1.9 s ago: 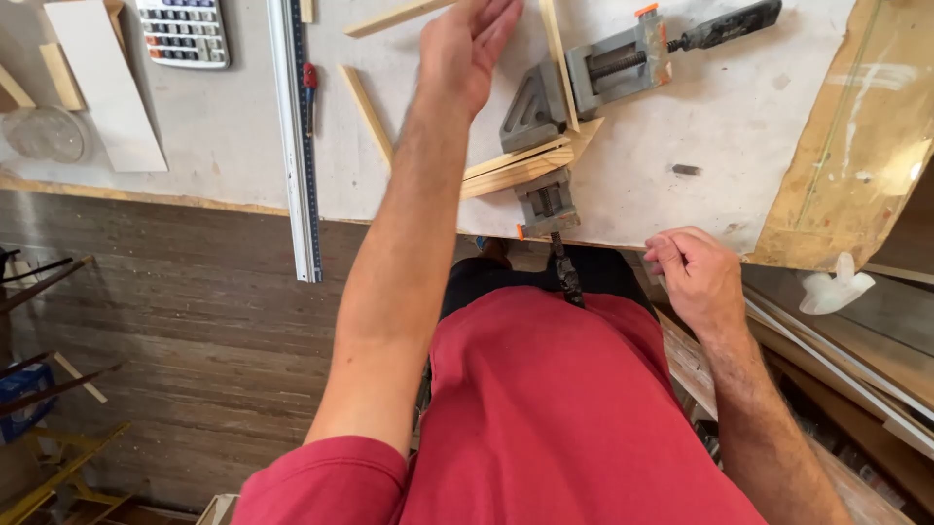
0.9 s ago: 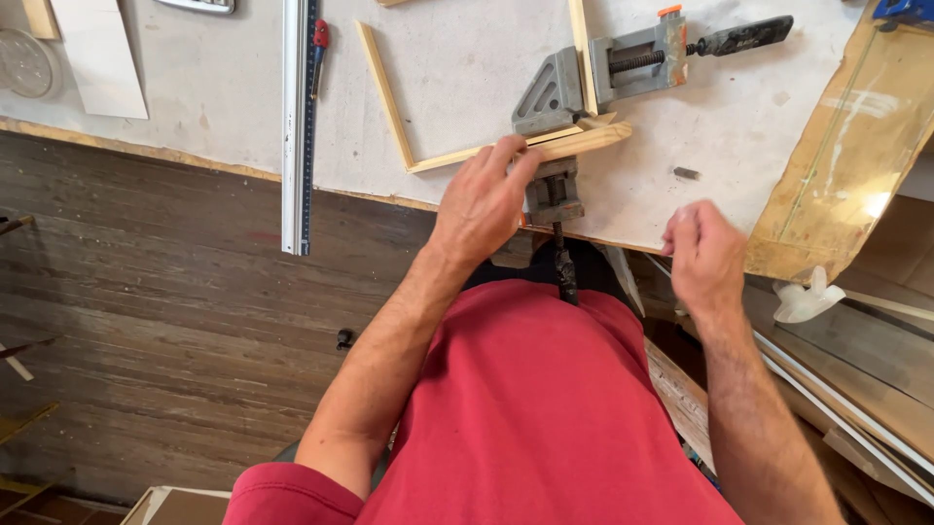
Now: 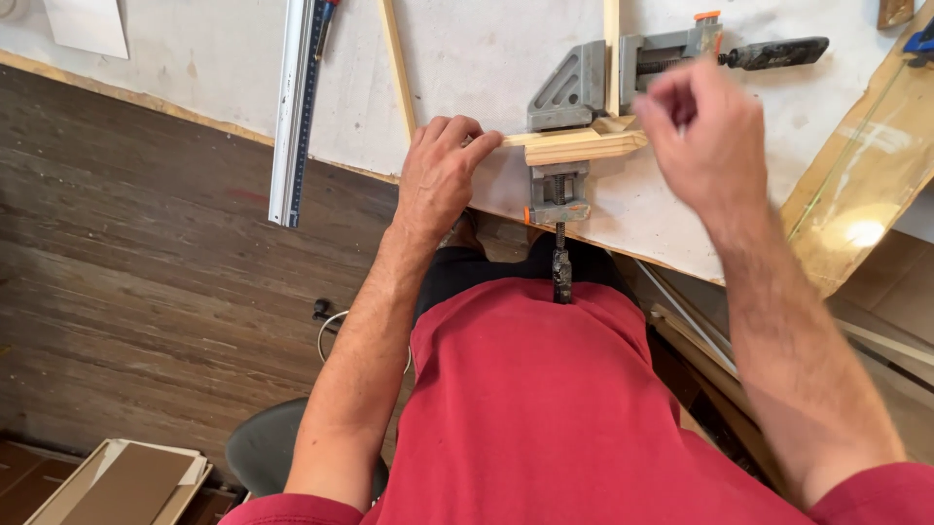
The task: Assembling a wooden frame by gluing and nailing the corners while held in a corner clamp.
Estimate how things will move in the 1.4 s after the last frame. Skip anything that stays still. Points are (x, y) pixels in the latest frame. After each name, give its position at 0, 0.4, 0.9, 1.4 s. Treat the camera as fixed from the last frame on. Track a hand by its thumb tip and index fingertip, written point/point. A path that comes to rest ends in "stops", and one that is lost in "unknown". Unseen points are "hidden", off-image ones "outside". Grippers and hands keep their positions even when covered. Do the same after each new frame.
pine spacer block: (584, 149) (599, 147) (604, 147) (607, 147)
left hand: (466, 150)/(496, 138) (562, 193)/(569, 149) (584, 205)/(579, 133) (592, 175)/(570, 145)
right hand: (646, 97)/(657, 99) (638, 218)/(646, 213) (571, 262)/(548, 272) (573, 274)/(549, 283)

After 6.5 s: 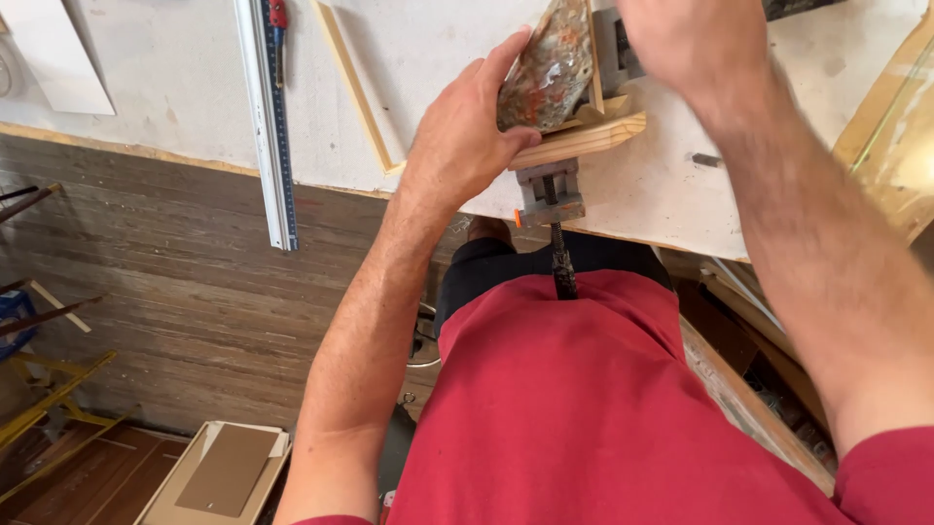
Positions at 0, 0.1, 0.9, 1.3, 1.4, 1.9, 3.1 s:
grey metal corner clamp: (609, 55) (609, 55) (609, 55) (609, 55) (609, 55) (560, 194) (611, 51)
paint-stained triangular board: (553, 70) (551, 71) (557, 75) (563, 63) (562, 69) (564, 80) (565, 55)
left hand: (534, 139)/(516, 29) (537, 135)/(508, 46) (543, 137)/(511, 63) (579, 115)/(516, 32) (578, 120)/(518, 34) (573, 110)/(544, 50) (577, 108)/(523, 33)

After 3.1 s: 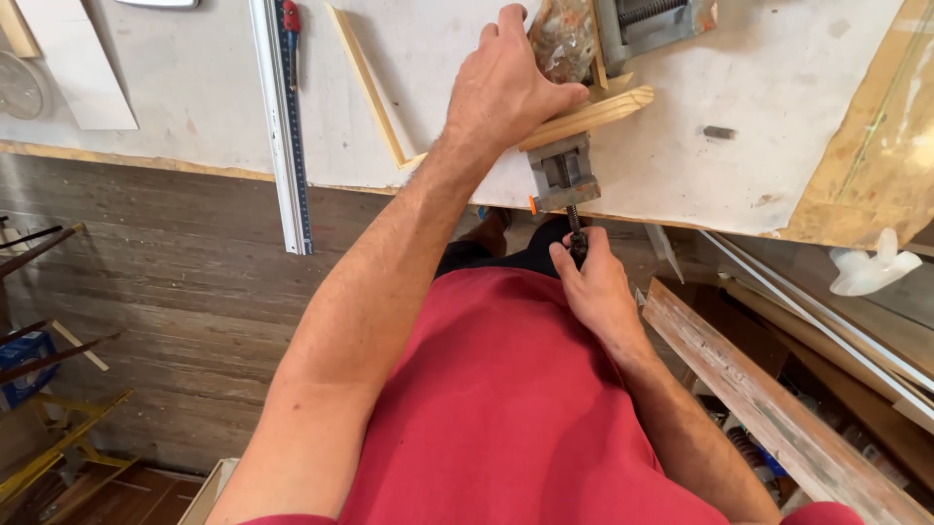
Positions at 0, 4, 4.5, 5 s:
thin wooden frame: (366, 88) (366, 88) (364, 101) (366, 107)
paint-stained triangular board: (565, 41) hidden (550, 59) (550, 59)

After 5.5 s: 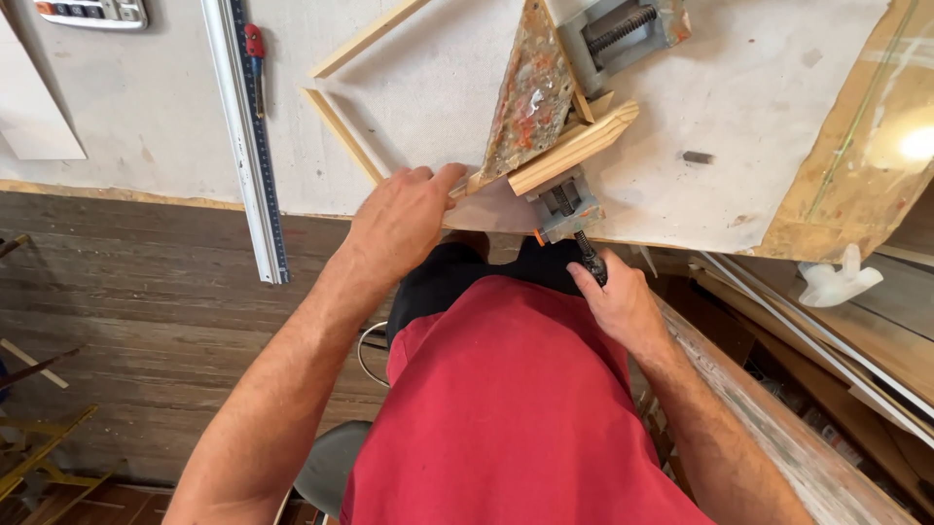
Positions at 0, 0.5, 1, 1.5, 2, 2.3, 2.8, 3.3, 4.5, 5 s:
grey metal corner clamp: (581, 58) (580, 58) (582, 56) (582, 56) (570, 56) (568, 62) (569, 58) (572, 64) (580, 71) (599, 71)
thin wooden frame: (347, 140) (354, 137) (351, 137) (347, 134) (332, 131) (326, 134) (332, 144) (333, 148) (337, 143) (338, 138)
pine spacer block: (575, 150) (575, 150) (574, 152) (533, 176) stops
left hand: (454, 200)/(462, 173) (458, 198)/(463, 182) (447, 197)/(459, 196) (457, 194)/(465, 192) (463, 200)/(468, 194) (461, 202)/(465, 195) (465, 205)/(475, 190) (459, 207)/(471, 194) (465, 207)/(480, 182) (465, 203)/(484, 185)
right hand: (574, 266)/(591, 274) (574, 270)/(593, 277) (516, 195)/(616, 118) (574, 249)/(613, 217) (601, 251)/(592, 276) (604, 251)/(594, 282) (604, 260)/(598, 271) (601, 263)/(599, 265) (578, 263)/(598, 271) (605, 162)/(647, 168)

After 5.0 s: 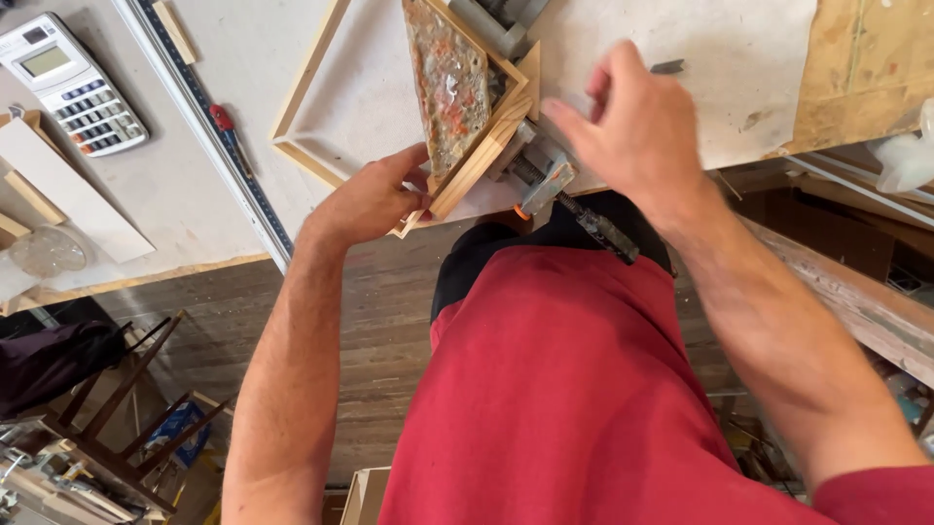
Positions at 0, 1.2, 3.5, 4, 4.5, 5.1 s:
grey metal corner clamp: (489, 26) (489, 26) (594, 225) (583, 240) (577, 166) (489, 20)
thin wooden frame: (321, 171) (323, 170) (366, 165) (333, 213) (365, 201) (278, 144)
pine spacer block: (480, 155) (480, 155) (417, 297) (424, 280) (446, 237) (429, 158)
paint-stained triangular board: (450, 88) (450, 88) (448, 272) (506, 259) (503, 191) (417, 84)
left hand: (421, 199)/(440, 174) (419, 194)/(437, 147) (417, 442)/(437, 431) (438, 376)/(435, 366) (476, 322)/(474, 312) (530, 233)/(528, 235)
right hand: (545, 111)/(592, 102) outside unknown

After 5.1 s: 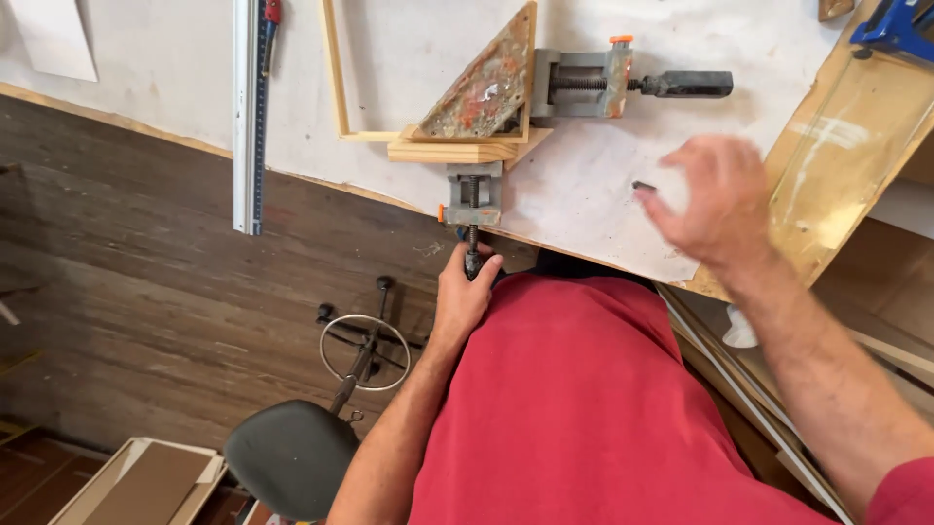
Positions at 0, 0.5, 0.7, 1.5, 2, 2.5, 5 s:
small strip of nails: (644, 187) (574, 217) (549, 244) (524, 266) (573, 250) (618, 235) (618, 235)
left hand: (496, 258)/(491, 260) (505, 251)/(503, 234) (538, 251)/(548, 239) (516, 283)/(519, 282) (501, 270)/(494, 268) (520, 257)/(520, 260) (504, 138)/(507, 155)
right hand: (636, 188)/(670, 160) (580, 222)/(580, 207) (547, 254)/(555, 234) (523, 281)/(548, 269) (540, 259)/(549, 247) (531, 254)/(526, 256) unknown

